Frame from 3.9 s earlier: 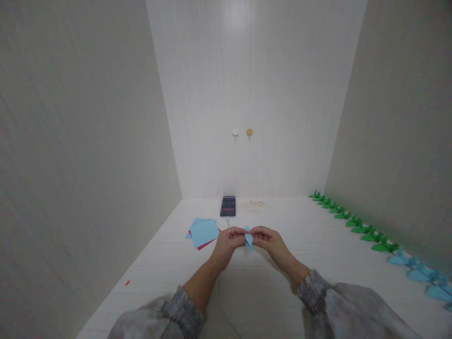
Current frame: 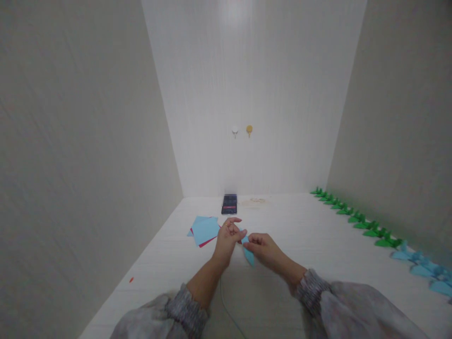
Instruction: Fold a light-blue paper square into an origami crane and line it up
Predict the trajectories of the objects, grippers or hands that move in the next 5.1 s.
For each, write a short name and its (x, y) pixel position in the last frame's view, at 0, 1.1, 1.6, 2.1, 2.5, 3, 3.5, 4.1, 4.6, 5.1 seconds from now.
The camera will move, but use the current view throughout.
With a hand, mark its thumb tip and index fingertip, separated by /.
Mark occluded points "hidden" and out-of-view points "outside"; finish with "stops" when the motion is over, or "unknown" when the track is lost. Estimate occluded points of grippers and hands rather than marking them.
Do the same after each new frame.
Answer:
light-blue folded origami paper: (246, 248) (251, 248) (248, 241) (250, 232) (244, 238) (247, 240) (249, 233) (248, 228) (249, 229) (247, 235)
left hand: (247, 231)/(241, 221) (251, 236)/(243, 225) (245, 231)/(238, 223) (247, 229)/(250, 237) (242, 227)/(240, 233) (246, 232)/(244, 230) (250, 238)/(248, 231) (249, 233)/(246, 233) (249, 234)/(242, 227) (251, 235)/(247, 241)
right hand: (245, 244)/(250, 249) (247, 249)/(248, 252) (246, 244)/(247, 249) (255, 237)/(255, 239) (248, 246)/(242, 236) (252, 240)/(246, 238) (254, 236)/(250, 234) (253, 233)/(251, 235) (252, 235)/(256, 232) (250, 240)/(253, 231)

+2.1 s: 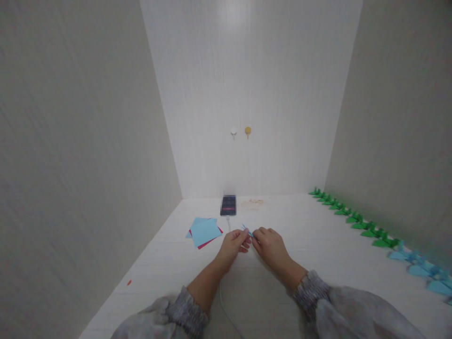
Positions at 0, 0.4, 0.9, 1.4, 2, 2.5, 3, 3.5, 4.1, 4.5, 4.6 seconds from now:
left hand: (246, 231)/(249, 239) (241, 229)/(239, 234) (245, 233)/(243, 231) (249, 240)/(247, 233) (248, 234)/(246, 235) (248, 235)/(241, 228) (250, 237)/(246, 242) (248, 235)/(248, 237) (244, 229)/(249, 237) stops
right hand: (254, 238)/(254, 240) (247, 247)/(241, 237) (251, 241)/(245, 239) (253, 238)/(249, 236) (252, 235)/(250, 237) (251, 237)/(255, 233) (249, 241)/(253, 233) (248, 245)/(251, 248) stops

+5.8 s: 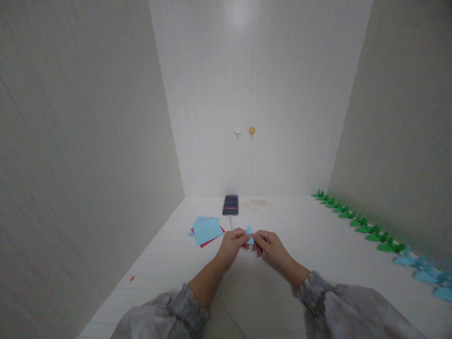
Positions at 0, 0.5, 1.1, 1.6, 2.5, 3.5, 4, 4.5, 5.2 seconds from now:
left hand: (250, 235)/(253, 240) (250, 230)/(251, 232) (250, 231)/(252, 230) (253, 234)/(255, 232) (249, 232)/(248, 229) stops
right hand: (254, 234)/(254, 248) (254, 235)/(252, 236) (255, 232)/(256, 237) (253, 235)/(255, 236) (253, 236)/(253, 235) (256, 234)/(257, 231) (255, 234)/(256, 229) (255, 233)/(255, 231) (254, 237)/(254, 236)

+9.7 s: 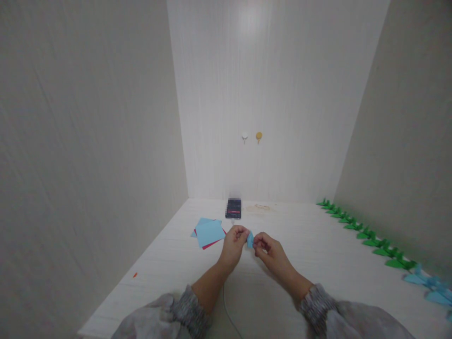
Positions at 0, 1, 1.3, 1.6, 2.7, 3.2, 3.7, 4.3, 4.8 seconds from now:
left hand: (248, 231)/(249, 234) (247, 231)/(247, 234) (257, 241)/(249, 229) (254, 241)/(250, 234) (254, 245)/(254, 240) (255, 244)/(252, 241) (255, 243)/(247, 234) (255, 243)/(248, 234) (255, 240)/(255, 236)
right hand: (256, 247)/(255, 245) (255, 246)/(254, 245) (256, 240)/(258, 239) (259, 238)/(257, 237) (261, 244)/(258, 243) (258, 243)/(257, 242) (258, 244)/(261, 235) (256, 241)/(261, 234) (256, 243)/(257, 234)

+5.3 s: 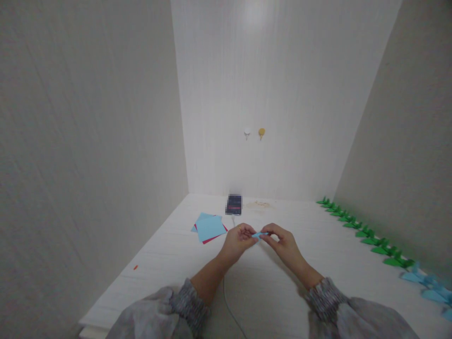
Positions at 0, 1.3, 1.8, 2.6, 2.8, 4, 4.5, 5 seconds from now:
left hand: (259, 239)/(257, 233) (255, 240)/(258, 240) (252, 239)/(257, 241) (255, 241)/(260, 243) (254, 242)/(260, 245) (253, 236)/(257, 236) stops
right hand: (263, 235)/(262, 235) (264, 237)/(263, 240) (264, 239)/(263, 241) (261, 241)/(260, 245) (261, 241)/(261, 246) (263, 238)/(262, 237) stops

